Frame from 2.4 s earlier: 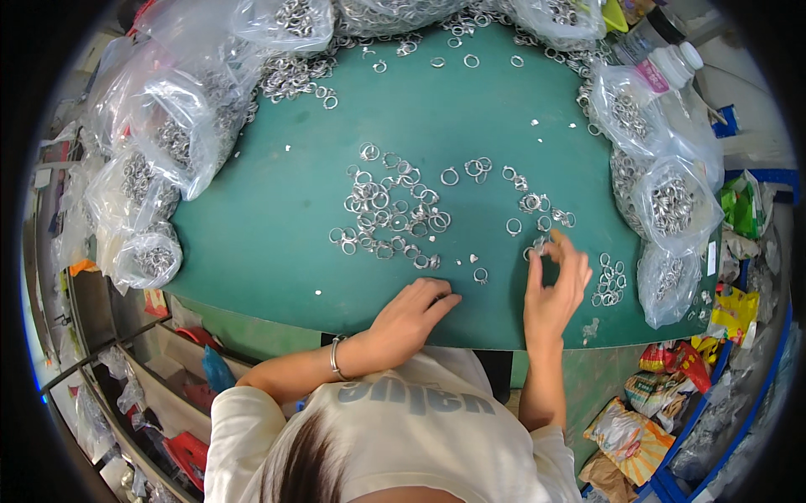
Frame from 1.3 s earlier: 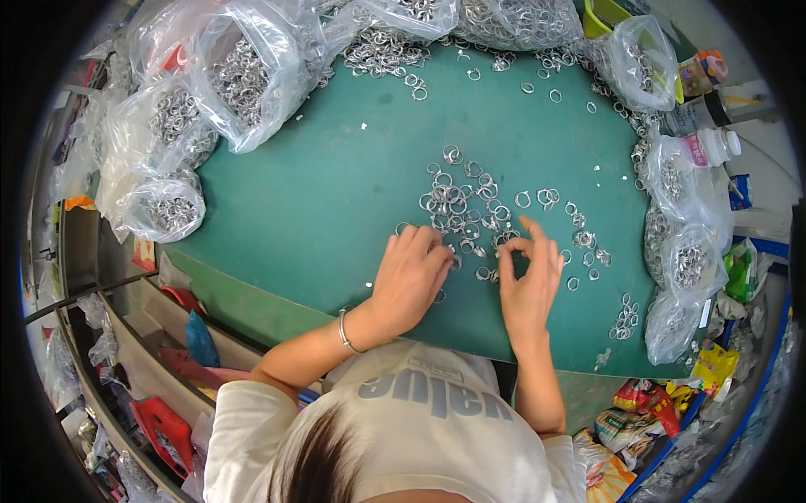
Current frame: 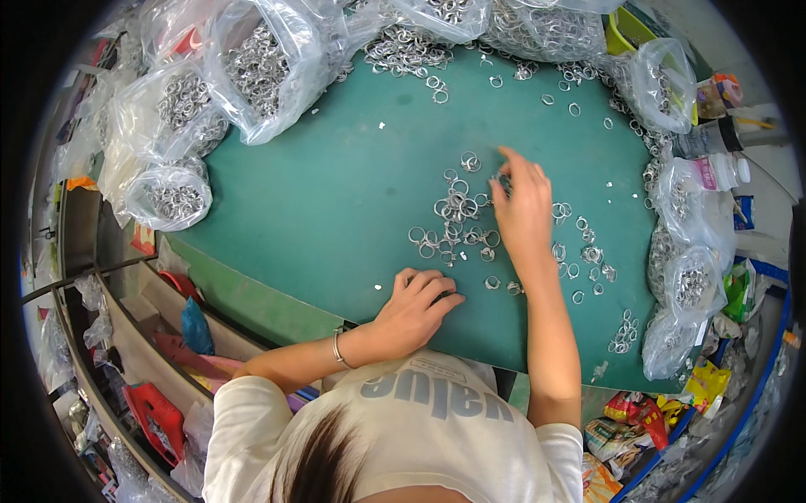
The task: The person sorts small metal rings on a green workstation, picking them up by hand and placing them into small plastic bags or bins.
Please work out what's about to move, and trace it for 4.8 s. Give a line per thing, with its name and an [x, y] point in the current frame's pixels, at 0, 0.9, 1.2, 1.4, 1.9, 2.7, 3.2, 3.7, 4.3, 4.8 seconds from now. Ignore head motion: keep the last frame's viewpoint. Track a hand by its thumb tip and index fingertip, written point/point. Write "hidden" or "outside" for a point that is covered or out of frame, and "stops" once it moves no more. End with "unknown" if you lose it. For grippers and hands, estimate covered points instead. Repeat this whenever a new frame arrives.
left hand: [443, 314]/[460, 299] [446, 188]/[460, 160] [450, 272]/[465, 247] [451, 283]/[464, 265] [406, 293]/[421, 281] [418, 215]/[430, 185] [457, 222]/[469, 206] [457, 292]/[476, 271] [388, 217]/[399, 186] [414, 253]/[426, 226]
right hand: [493, 185]/[501, 150] [532, 264]/[550, 229] [520, 270]/[530, 240] [501, 261]/[507, 230] [469, 269]/[470, 230] [490, 217]/[490, 191] [499, 249]/[519, 210] [458, 285]/[475, 245] [511, 244]/[510, 216] [456, 239]/[465, 201]

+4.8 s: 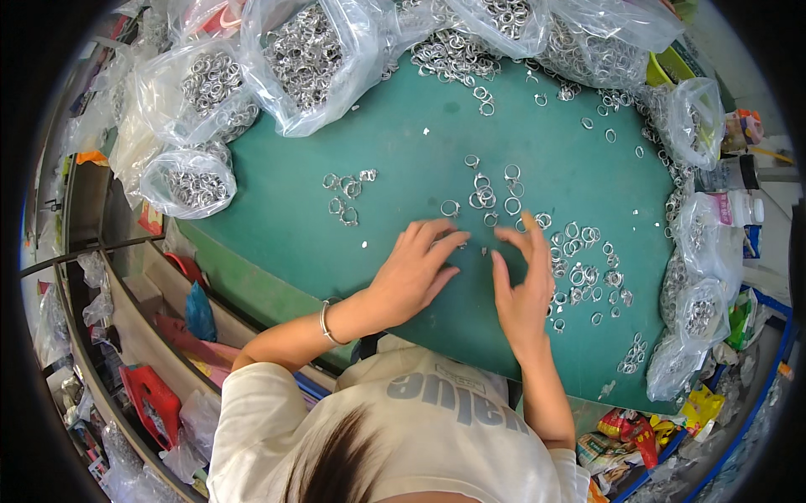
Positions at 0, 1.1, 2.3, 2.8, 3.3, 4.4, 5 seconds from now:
left hand: [449, 264]/[466, 239] [456, 210]/[466, 189] [477, 300]/[494, 283] [474, 340]/[504, 322] [497, 325]/[515, 288] [538, 290]/[567, 274] [597, 252]/[608, 255]
right hand: [493, 255]/[508, 219] [521, 241]/[524, 212] [516, 264]/[527, 229] [535, 294]/[545, 272] [511, 308]/[522, 285] [559, 324]/[580, 300] [589, 333]/[608, 308]

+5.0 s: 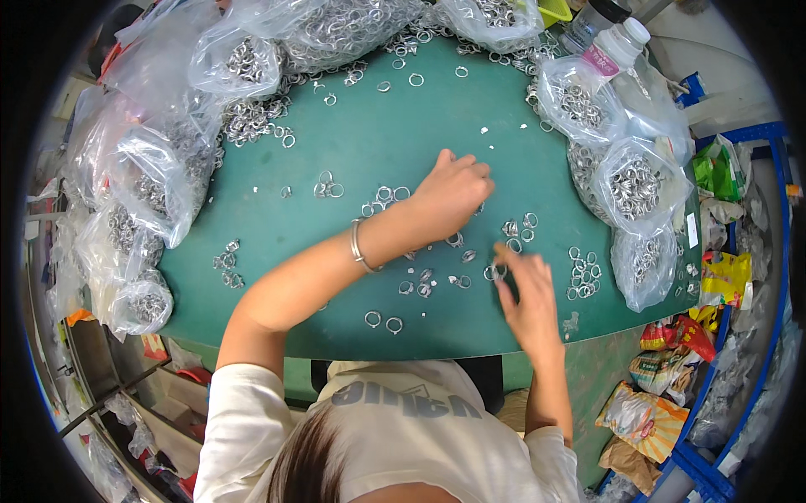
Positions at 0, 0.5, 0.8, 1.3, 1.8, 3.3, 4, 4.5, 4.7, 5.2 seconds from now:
tangled silver rings: [327, 186] [327, 186] [327, 186] [327, 186] [327, 186] [327, 186] [327, 186] [336, 197] [339, 201] [347, 212]
left hand: [469, 194]/[484, 190] [470, 338]/[491, 320] [461, 331]/[485, 311] [449, 292]/[463, 267] [464, 323]/[474, 303] [402, 328]/[408, 310] [244, 254]/[235, 243] [300, 218]/[295, 191] [333, 216]/[335, 194] [352, 229]/[362, 201]
right hand: [506, 278]/[505, 244] [524, 264]/[528, 234] [549, 270]/[553, 246] [530, 297]/[536, 268] [506, 310]/[515, 277] [504, 300]/[507, 275] [392, 231]/[380, 188] [360, 222]/[354, 204] [388, 224]/[377, 197] [483, 237]/[493, 193]

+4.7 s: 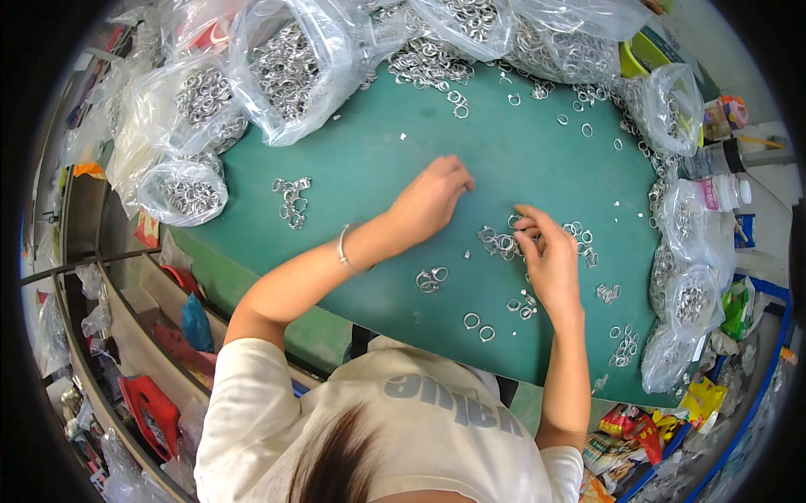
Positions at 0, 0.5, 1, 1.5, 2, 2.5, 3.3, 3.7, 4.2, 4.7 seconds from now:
tangled silver rings: [489, 198] [492, 212] [498, 248] [506, 259] [517, 288] [521, 285] [534, 313] [528, 308] [526, 312] [523, 316]
left hand: [461, 204]/[473, 186] [480, 228]/[503, 208] [483, 250]/[498, 239] [492, 258]/[500, 249] [504, 285]/[515, 273] [511, 271]/[517, 273] [522, 307]/[531, 297] [516, 307]/[523, 297] [504, 314]/[521, 301] [503, 315]/[517, 307]
right hand: [518, 240]/[521, 213] [577, 286]/[603, 257] [547, 282]/[563, 260] [514, 273]/[537, 249] [516, 285]/[534, 252] [515, 299]/[534, 280] [544, 315]/[554, 286] [535, 312]/[554, 289] [536, 310]/[553, 289] [527, 322]/[539, 298]

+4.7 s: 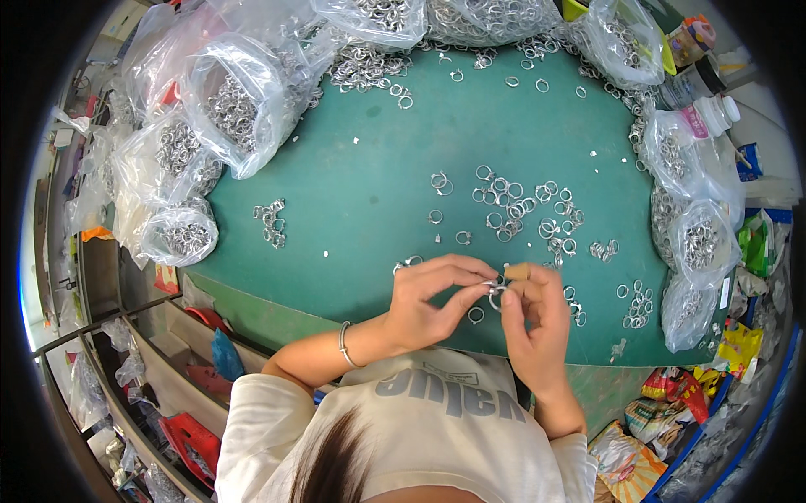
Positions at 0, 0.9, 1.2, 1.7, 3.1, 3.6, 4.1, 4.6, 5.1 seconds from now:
tangled silver rings: [496, 290] [492, 314] [487, 324] [493, 312] hidden hidden hidden hidden hidden
left hand: [480, 293]/[489, 282] [477, 309]/[479, 306] [477, 337]/[472, 331] [486, 317]/[478, 323] [523, 210]/[530, 200] [508, 223]/[511, 209] [482, 240]/[489, 265] [399, 221]/[404, 210] [394, 223]/[411, 223]
right hand: [505, 296]/[513, 268] [505, 312]/[510, 282] [499, 317]/[504, 284] [489, 332]/[478, 319] [574, 249]/[582, 223] [542, 238]/[549, 209] [522, 250]/[528, 226] [524, 192]/[521, 170] [413, 245]/[405, 221]

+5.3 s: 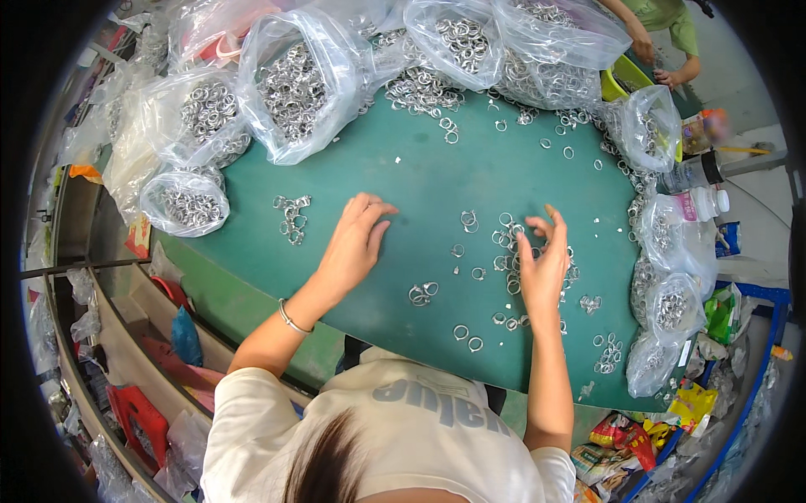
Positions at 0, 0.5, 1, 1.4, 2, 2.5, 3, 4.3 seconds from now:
clear plastic bag of rings: [647, 128] [647, 128] [647, 128] [647, 128] [647, 128] [647, 140] [625, 140] [671, 137]
handful of silver rings: hidden hidden hidden hidden hidden [590, 110] [599, 143] [579, 151]
left hand: [386, 228]/[397, 217] [388, 219]/[396, 195] [567, 169]/[567, 161] [596, 79]/[594, 72] [590, 41]/[609, 47] [596, 87]/[599, 89] [621, 129]/[607, 131] [583, 119]/[607, 136]
right hand: [515, 241]/[532, 213] [530, 254]/[538, 233] [565, 282]/[569, 269] [608, 220]/[606, 209] [628, 160]/[628, 149] [637, 112]/[669, 102] [648, 137]/[666, 126] [653, 165]/[672, 150]

